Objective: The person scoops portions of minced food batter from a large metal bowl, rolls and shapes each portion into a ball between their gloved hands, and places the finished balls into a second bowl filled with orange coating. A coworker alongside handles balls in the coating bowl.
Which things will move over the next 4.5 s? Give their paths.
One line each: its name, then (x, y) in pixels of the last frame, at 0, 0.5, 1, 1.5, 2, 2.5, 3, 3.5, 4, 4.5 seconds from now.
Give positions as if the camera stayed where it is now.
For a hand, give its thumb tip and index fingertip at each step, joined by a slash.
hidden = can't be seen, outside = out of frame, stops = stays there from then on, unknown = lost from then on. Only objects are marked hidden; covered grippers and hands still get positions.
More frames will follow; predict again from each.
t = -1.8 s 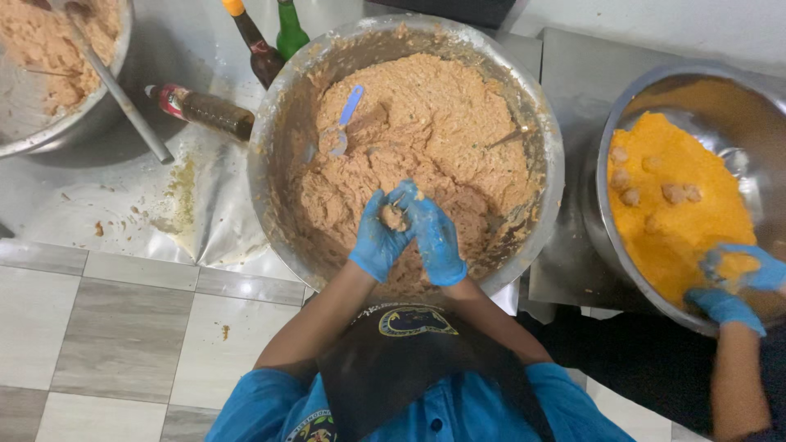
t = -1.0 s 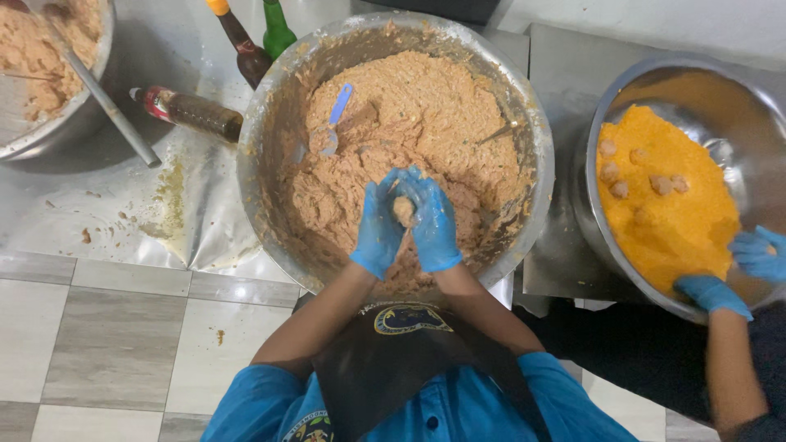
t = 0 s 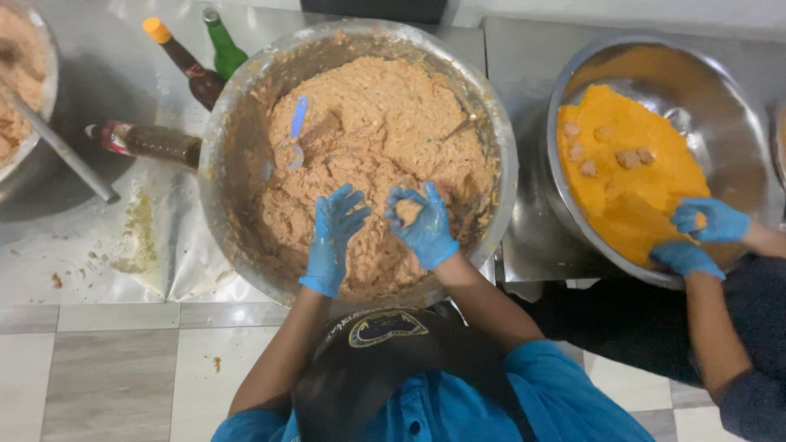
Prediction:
small batter ball: (408, 211) (461, 215) (541, 215) (609, 215) (609, 215) (609, 215) (609, 215) hidden hidden hidden
lump of minced batter: hidden hidden hidden hidden hidden hidden hidden (362, 251) (347, 243) (388, 222)
left hand: (319, 202)/(349, 187) (359, 198)/(385, 192) (368, 209)/(389, 206) (353, 212)/(378, 209) (278, 223)/(312, 213) (245, 255)/(279, 238) (236, 270)/(271, 253) (286, 235)/(316, 226) (324, 210)/(353, 207) (359, 216)/(388, 209)
right hand: (431, 183)/(401, 193) (461, 205)/(451, 201) (601, 207)/(601, 205) (631, 188)/(637, 183) (447, 227)/(436, 215) (337, 266)/(344, 252) (325, 293)/(325, 276) (356, 241)/(357, 232) (366, 238)/(354, 230) (378, 226)/(385, 197)

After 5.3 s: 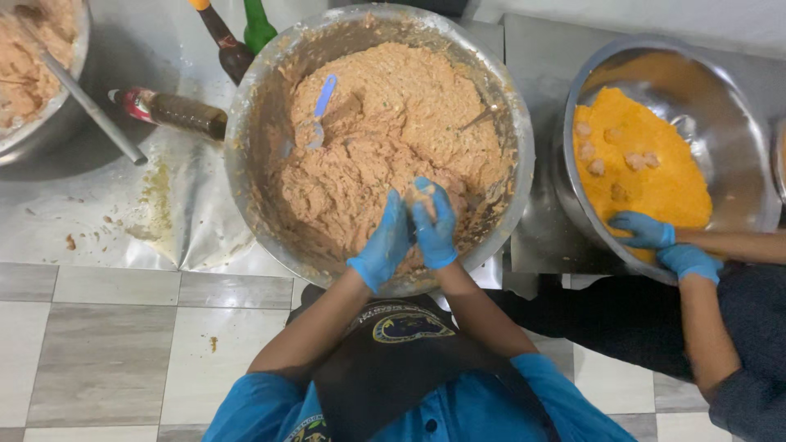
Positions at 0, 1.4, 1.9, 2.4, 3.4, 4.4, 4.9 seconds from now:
lump of minced batter: (421, 200) (429, 208) (393, 211) (386, 204) (392, 209) (409, 229) (415, 227)
left hand: (391, 200)/(419, 197) (401, 202)/(416, 186) (366, 192)/(397, 184) (358, 176)/(382, 164) (401, 205)/(398, 192) (431, 234)/(429, 222) (438, 237)/(429, 221)
right hand: (416, 200)/(421, 179) (448, 185)/(433, 177) (415, 211)/(415, 190) (447, 182)/(425, 166) (410, 220)/(407, 195) (489, 218)/(451, 182) (490, 210)/(452, 178)

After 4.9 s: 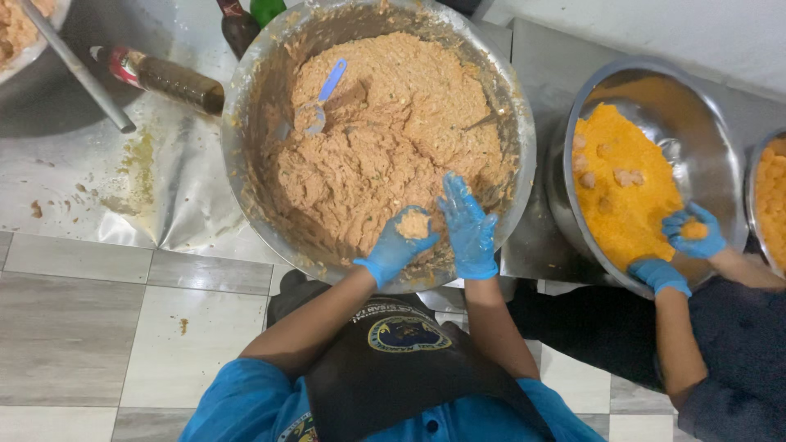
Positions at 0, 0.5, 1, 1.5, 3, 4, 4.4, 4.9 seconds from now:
lump of minced batter: (414, 225) (413, 262) (444, 248) (423, 229) (400, 232) (422, 271) (453, 256) (417, 236)
small batter ball: hidden (408, 219) (509, 213) (597, 208) (601, 235) stops
small batter ball: hidden hidden hidden hidden hidden (422, 229) (445, 221) (553, 223)
left hand: (436, 237)/(428, 220) (427, 246)/(430, 230) (444, 214)/(453, 213) (420, 208)/(431, 207) (429, 237)/(419, 231) (436, 253)/(438, 242) (458, 228)/(465, 230) (421, 215)/(428, 213)
right hand: (495, 215)/(457, 179) (427, 193)/(388, 209) (483, 238)/(460, 216) (579, 204)/(580, 201) (499, 191)/(493, 174) (442, 199)/(403, 213) (445, 199)/(420, 208) (609, 196)/(609, 189)

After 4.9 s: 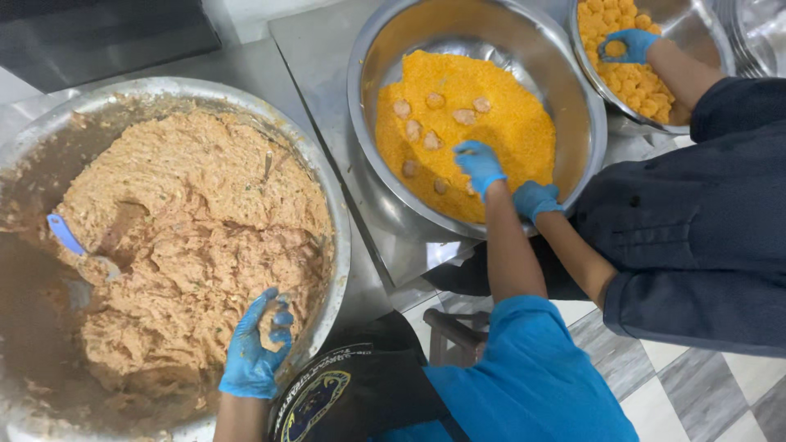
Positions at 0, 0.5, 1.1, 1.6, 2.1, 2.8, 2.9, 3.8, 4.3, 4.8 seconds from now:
lump of minced batter: (273, 322) (261, 311) (243, 321) (249, 336) (286, 361) (243, 340) (240, 340) hidden hidden hidden
small batter ball: (405, 218) (496, 159) (496, 159) (496, 159) hidden hidden hidden hidden hidden hidden
left hand: (263, 300)/(274, 289) (278, 310)/(267, 290) (271, 320)/(255, 306) (274, 337)/(256, 326) (267, 312)/(297, 330) (224, 310)/(238, 317) (220, 314)/(233, 319) (204, 322)/(217, 302) (153, 363)/(182, 328) (153, 380)/(175, 343)
right hand: (451, 151)/(448, 144) (500, 118)/(519, 104) (433, 174)/(431, 151) (260, 302)/(244, 289) (278, 283)/(253, 307) (466, 121)/(468, 122) (468, 122)/(473, 119) (306, 246)/(292, 228) (223, 352)/(222, 332) (242, 370)/(245, 350)

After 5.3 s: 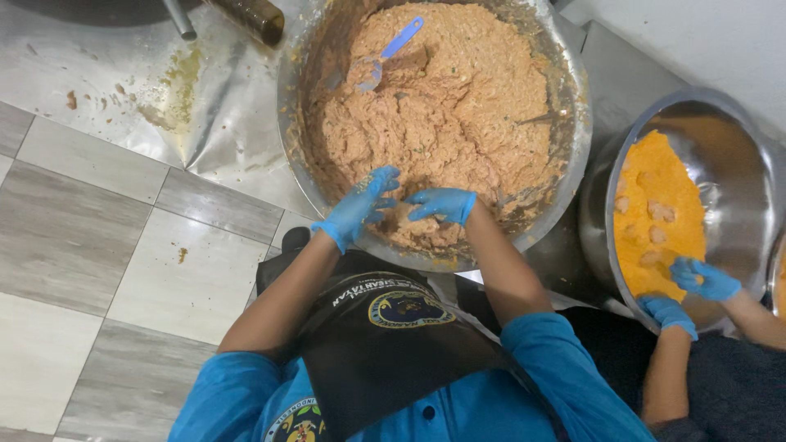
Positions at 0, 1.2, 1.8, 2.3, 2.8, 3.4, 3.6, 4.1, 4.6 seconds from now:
lump of minced batter: hidden (383, 186) (378, 187) (397, 194) (397, 182) (402, 181) (425, 176) (445, 175) (475, 169)
left hand: (382, 176)/(394, 173) (377, 157)/(390, 169) (370, 157)/(385, 168) (388, 167)/(415, 176) (390, 141)/(418, 151) (393, 141)/(411, 149) (416, 141)/(437, 157) (436, 147)/(447, 142) (447, 146)/(454, 140)
right hand: (411, 218)/(407, 206) (428, 209)/(424, 205) (414, 222)/(409, 220) (417, 198)/(412, 187) (427, 177)/(430, 162) (433, 193)/(440, 165) (434, 181)/(439, 158) (450, 156)/(446, 139) (482, 151)/(468, 138)

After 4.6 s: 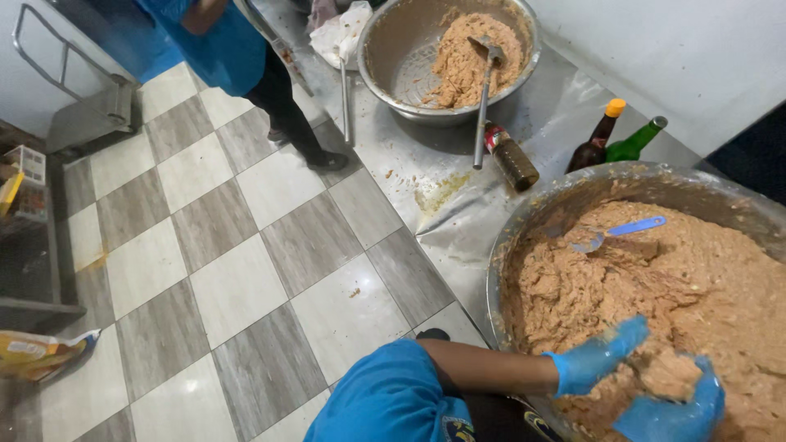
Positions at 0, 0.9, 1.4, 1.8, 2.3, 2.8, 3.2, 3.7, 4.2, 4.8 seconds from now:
lump of minced batter: (669, 374) (608, 351) (618, 354) (671, 387) (671, 384) (627, 357) (636, 371) (640, 371) (666, 382) (646, 368)
left hand: (642, 329)/(654, 332) (604, 316)/(630, 332) (612, 307)/(640, 324) (641, 358)/(658, 347) (638, 352)/(657, 352) (609, 314)/(648, 337) (616, 319)/(655, 346) (640, 327)/(667, 331) (635, 345)/(660, 343) (629, 307)/(665, 322)
right hand: (687, 359)/(674, 339) (648, 385)/(680, 367) (712, 389)/(704, 355) (712, 394)/(697, 367) (721, 406)/(714, 376) (631, 357)/(675, 340) (666, 376)/(699, 359) (722, 401)/(701, 361) (720, 398)/(706, 365) (700, 398)/(693, 367)

